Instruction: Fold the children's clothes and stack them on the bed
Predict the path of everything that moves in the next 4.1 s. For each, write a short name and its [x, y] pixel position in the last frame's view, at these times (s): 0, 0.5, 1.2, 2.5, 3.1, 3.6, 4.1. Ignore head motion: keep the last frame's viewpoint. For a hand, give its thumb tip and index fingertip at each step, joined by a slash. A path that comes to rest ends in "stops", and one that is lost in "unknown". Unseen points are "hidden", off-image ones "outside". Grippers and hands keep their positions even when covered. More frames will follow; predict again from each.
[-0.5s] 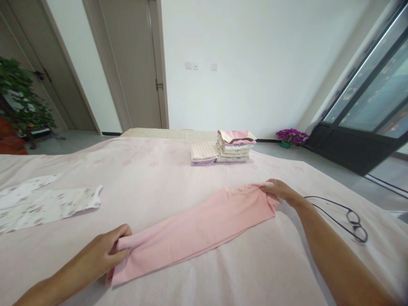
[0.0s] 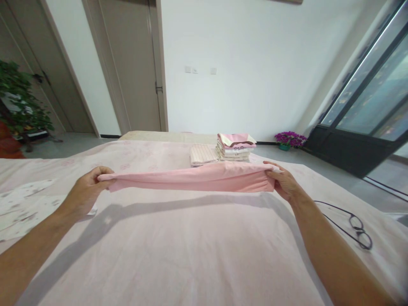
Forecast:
pink children's leggings with daisy print: [194, 179] [196, 206] [199, 205] [194, 206] [194, 207] [191, 207] [188, 207]
left hand: [118, 179]/[114, 177] [128, 200]/[128, 194] [121, 208]/[123, 199] [124, 208]/[126, 199] [126, 205]/[128, 196] [126, 203]/[127, 194] [123, 202]/[125, 194]

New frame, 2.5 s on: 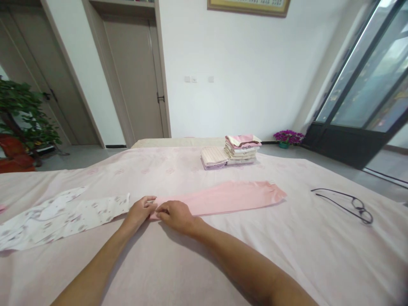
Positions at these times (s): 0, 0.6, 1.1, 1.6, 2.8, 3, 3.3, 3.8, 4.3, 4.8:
pink children's leggings with daisy print: [217, 200] [216, 201] [214, 201] [211, 202] [201, 198] [201, 202] [206, 201] [207, 204] [208, 203] [198, 201]
right hand: [161, 214]/[158, 213] [273, 185]/[277, 189] [270, 192]/[273, 194] [265, 189]/[268, 188] [260, 181]/[261, 177] [261, 189]/[263, 182] [258, 177]/[258, 171] [240, 195]/[238, 197] [243, 206]/[238, 207] [241, 191]/[240, 180]

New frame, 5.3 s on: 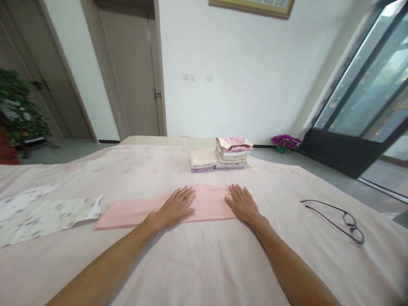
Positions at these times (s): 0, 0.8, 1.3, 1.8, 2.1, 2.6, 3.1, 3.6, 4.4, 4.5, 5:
pink children's leggings with daisy print: [188, 207] [183, 205] [181, 206] stops

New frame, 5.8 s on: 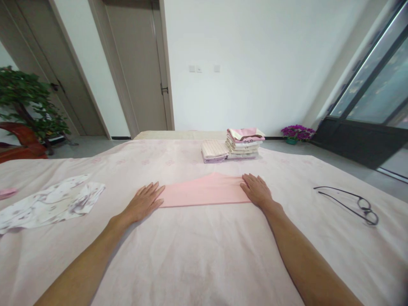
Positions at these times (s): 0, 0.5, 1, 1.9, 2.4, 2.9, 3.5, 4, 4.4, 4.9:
pink children's leggings with daisy print: [201, 191] [202, 193] [201, 191] [197, 191] [198, 192] [223, 188] stops
left hand: [161, 200]/[164, 187] [161, 201]/[163, 188] [154, 200]/[156, 187] [139, 195]/[133, 198] [142, 194]/[139, 197] [184, 189]/[184, 192] [189, 196]/[191, 198] [193, 194]/[191, 196] [192, 194]/[189, 196] [195, 193]/[195, 197]
right hand: [243, 183]/[243, 176] [216, 194]/[217, 182] [242, 187]/[245, 179] [242, 186]/[245, 179] [242, 186]/[244, 179] [197, 195]/[193, 188] [191, 197]/[188, 195] [191, 196]/[189, 195] [193, 198]/[190, 195] [192, 195]/[191, 196]

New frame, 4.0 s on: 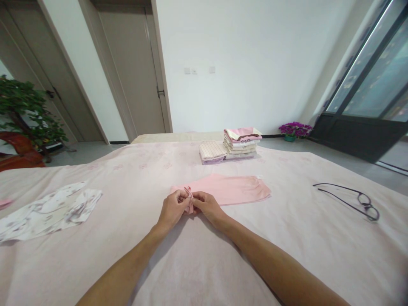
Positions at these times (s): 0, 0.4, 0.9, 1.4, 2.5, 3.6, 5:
pink children's leggings with daisy print: [220, 190] [220, 190] [221, 189] [221, 189] [227, 184] [231, 191] [229, 190]
left hand: [191, 197]/[189, 200] [189, 197]/[188, 199] [193, 196]/[193, 200] [192, 198]/[195, 195] [196, 200]/[200, 184] [206, 206]/[214, 197] [219, 194]/[213, 183]
right hand: [189, 199]/[187, 198] [191, 202]/[188, 198] [190, 199]/[189, 199] [196, 192]/[193, 198] [241, 158]/[245, 155] [263, 189]/[257, 182] [237, 192]/[235, 182]

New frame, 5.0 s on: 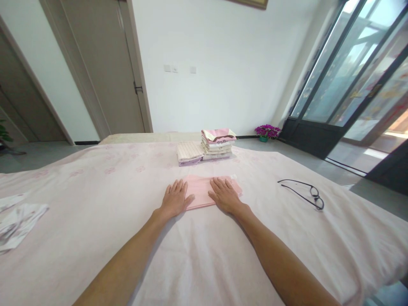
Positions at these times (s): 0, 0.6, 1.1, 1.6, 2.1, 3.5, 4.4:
pink children's leggings with daisy print: [203, 191] [202, 193] [180, 194] [171, 194] stops
left hand: [193, 196]/[187, 185] [177, 188]/[174, 190] [150, 185]/[148, 186] [149, 208]/[148, 210] [148, 210]/[149, 211] [146, 208]/[146, 210] [150, 207]/[145, 213]
right hand: [210, 193]/[210, 183] [229, 181]/[234, 184] [208, 186]/[213, 179] [194, 192]/[193, 195] [176, 207]/[177, 210] [175, 206]/[178, 209] [183, 204]/[179, 205]

